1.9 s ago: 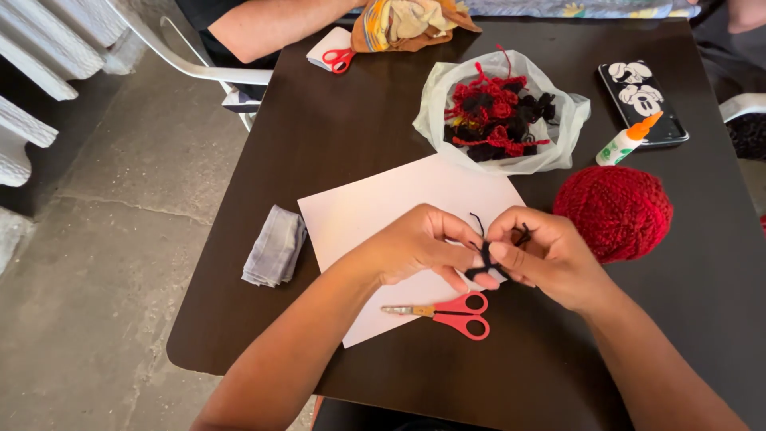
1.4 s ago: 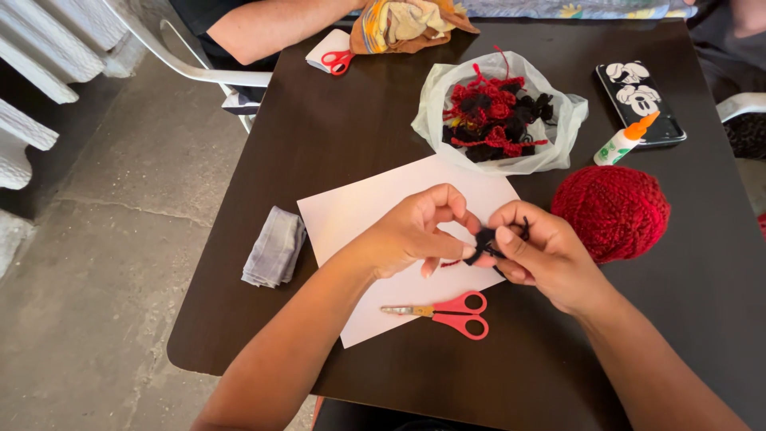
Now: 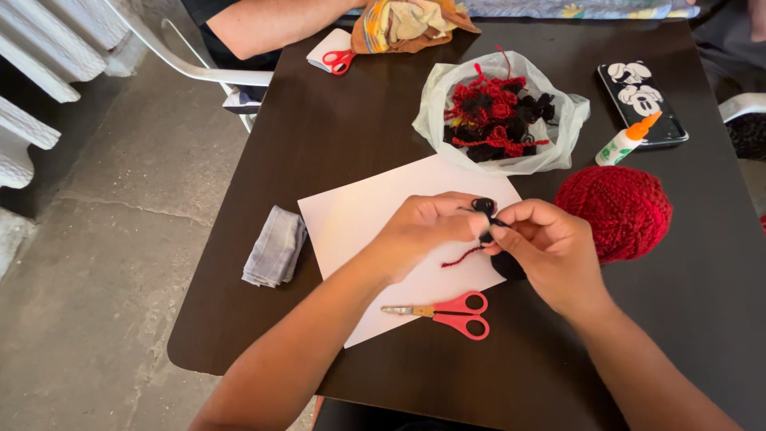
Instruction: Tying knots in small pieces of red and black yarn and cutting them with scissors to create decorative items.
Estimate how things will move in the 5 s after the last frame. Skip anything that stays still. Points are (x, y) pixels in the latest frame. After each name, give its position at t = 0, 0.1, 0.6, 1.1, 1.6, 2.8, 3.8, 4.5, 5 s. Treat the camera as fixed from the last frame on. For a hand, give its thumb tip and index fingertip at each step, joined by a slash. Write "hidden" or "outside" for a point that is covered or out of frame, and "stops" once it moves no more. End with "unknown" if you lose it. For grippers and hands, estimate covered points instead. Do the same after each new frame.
small black yarn bow: (483, 217) (480, 220) (470, 221) (460, 200) (471, 204) (469, 201) (475, 220) (484, 211) (494, 205)
left hand: (479, 229)/(488, 213) (494, 232)/(497, 217) (472, 235)/(469, 231) (463, 219)/(464, 217) (465, 219)/(473, 210) (468, 214)/(478, 213) (477, 237)/(473, 236) (465, 237)/(466, 213) (475, 224)/(474, 225)
right hand: (492, 231)/(495, 223) (491, 234)/(492, 222) (489, 241)/(488, 256) (522, 210)/(496, 217) (510, 221)/(496, 214) (492, 239)/(496, 235) (489, 243)/(481, 253) (500, 221)/(502, 221) (513, 218)/(506, 224)

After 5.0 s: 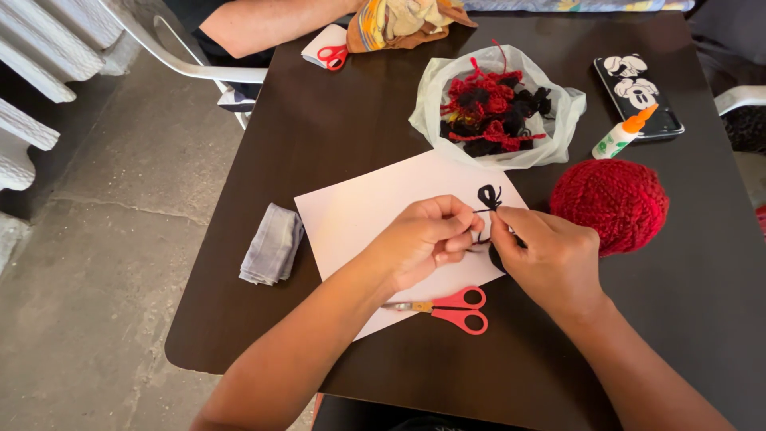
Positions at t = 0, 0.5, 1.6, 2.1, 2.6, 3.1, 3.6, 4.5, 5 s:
small black yarn bow: (490, 200) (490, 211) (488, 192) (482, 227) (487, 223) (475, 205) (484, 234) (484, 219) (484, 216)
left hand: (471, 220)/(471, 220) (472, 210)/(482, 200) (473, 218)/(482, 203) (482, 231)/(479, 229) (477, 219)/(478, 220) (477, 223)/(480, 218) (485, 232)/(487, 223) (475, 225)/(482, 222) (473, 219)/(480, 219)
right hand: (509, 213)/(502, 219) (498, 228)/(513, 205) (501, 224)/(492, 230) (488, 214)/(488, 218) (497, 208)/(488, 209) (488, 219)/(482, 208) (496, 223)/(493, 234) (493, 229)/(502, 242) (506, 215)/(500, 223)

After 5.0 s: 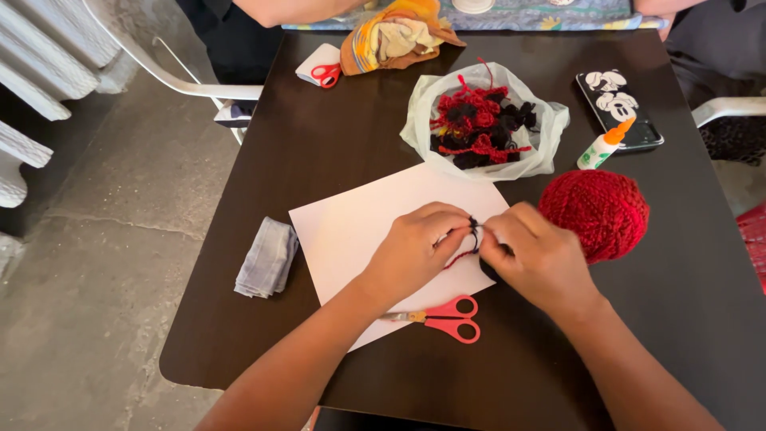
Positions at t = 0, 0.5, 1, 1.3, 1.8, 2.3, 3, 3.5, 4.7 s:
small black yarn bow: (474, 225) (474, 223) (477, 222) (479, 217) (476, 216) (466, 219) (465, 238) (475, 223) hidden
left hand: (463, 228)/(470, 229) (462, 223)/(473, 225) (464, 222)/(471, 224) (463, 220)/(471, 223) (460, 223)/(467, 224) (452, 224)/(453, 224) (446, 235)/(458, 241) (465, 220)/(466, 219) (470, 284)/(468, 239)
right hand: (496, 224)/(490, 232) (486, 227)/(481, 224) (462, 238)/(485, 228) (473, 229)/(480, 223) (485, 222)/(481, 228) (497, 224)/(495, 238) (497, 225)/(492, 234) (464, 259)/(473, 257) (545, 192)/(531, 199)

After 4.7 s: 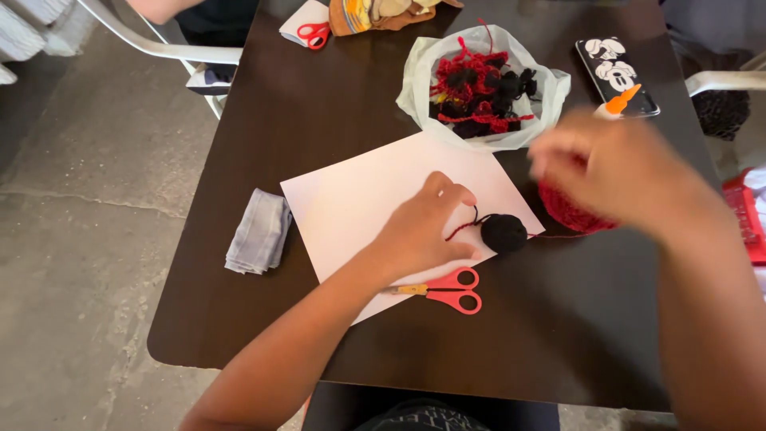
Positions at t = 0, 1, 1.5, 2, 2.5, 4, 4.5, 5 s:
small black yarn ball: (504, 233) (403, 163) (393, 173) stops
piece of red yarn: (458, 230) (455, 234) (460, 207) (474, 205) (476, 215) (465, 172) (467, 187) (470, 186)
left hand: (473, 255)/(471, 209) (422, 193)/(382, 129) (467, 222)/(480, 175) (472, 236)/(484, 200) (471, 241)/(484, 211) (482, 195)/(486, 158) (463, 202)/(477, 191) (468, 206)/(490, 174)
right hand: (553, 160)/(538, 166) (482, 230)/(488, 230) (494, 202)/(503, 212) (513, 185)/(506, 202) (510, 186)/(501, 203) (444, 221)/(440, 192) (484, 208)/(466, 206) (474, 210)/(472, 217)

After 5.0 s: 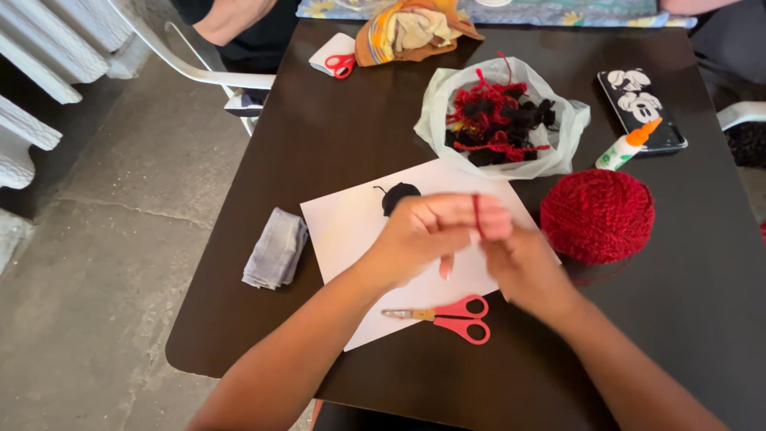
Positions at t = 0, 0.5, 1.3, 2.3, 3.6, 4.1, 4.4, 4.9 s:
large red yarn ball: (597, 215) (600, 213) (585, 222) (593, 230) (553, 229) stops
pink-handled scissors: (443, 316) (443, 316) (443, 316) (443, 316) (440, 316) (444, 296) (467, 267) (468, 245)
piece of red yarn: (478, 215) (498, 252) (479, 208) (491, 245) (428, 182) (411, 197) (417, 206) (447, 216)
left hand: (475, 236)/(498, 205) (484, 279)/(517, 257) (478, 233)/(497, 186) (485, 247)/(503, 259) (420, 171)/(425, 204) (409, 177)/(404, 211) (421, 185)/(454, 184) (444, 195)/(441, 228)
right hand: (484, 239)/(482, 246) (510, 213)/(498, 218) (488, 254)/(475, 252) (510, 225)/(509, 227) (481, 327)/(486, 310) (480, 310)/(495, 308) (475, 308)/(462, 323) (479, 282)/(453, 297)

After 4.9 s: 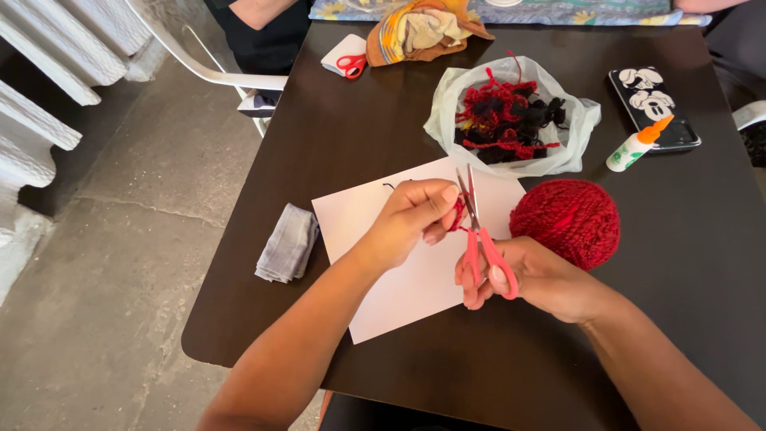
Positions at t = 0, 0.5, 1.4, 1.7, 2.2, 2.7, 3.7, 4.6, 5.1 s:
large red yarn ball: (565, 224) (565, 224) (614, 214) (615, 216) (608, 213) stops
pink-handled scissors: (478, 237) (452, 320) (453, 312) stops
piece of red yarn: (457, 211) (445, 193) (397, 154) (411, 158) (427, 170) (471, 219) (488, 232) (497, 238) (492, 247)
left hand: (454, 190)/(451, 223) (436, 173)/(437, 212) (375, 140)/(394, 154) (390, 147)/(413, 165) (409, 145)/(426, 164) (471, 196)/(484, 214) (489, 217)/(496, 229) (504, 227)/(511, 236) (504, 234)/(510, 242)
right hand: (488, 275)/(463, 290) (490, 339)/(505, 322) (527, 220)/(567, 181) (524, 220)/(558, 185) (542, 214)/(522, 216) (543, 204)/(522, 208) (497, 230)/(489, 192) (514, 231)/(510, 189) (511, 228)/(509, 208)

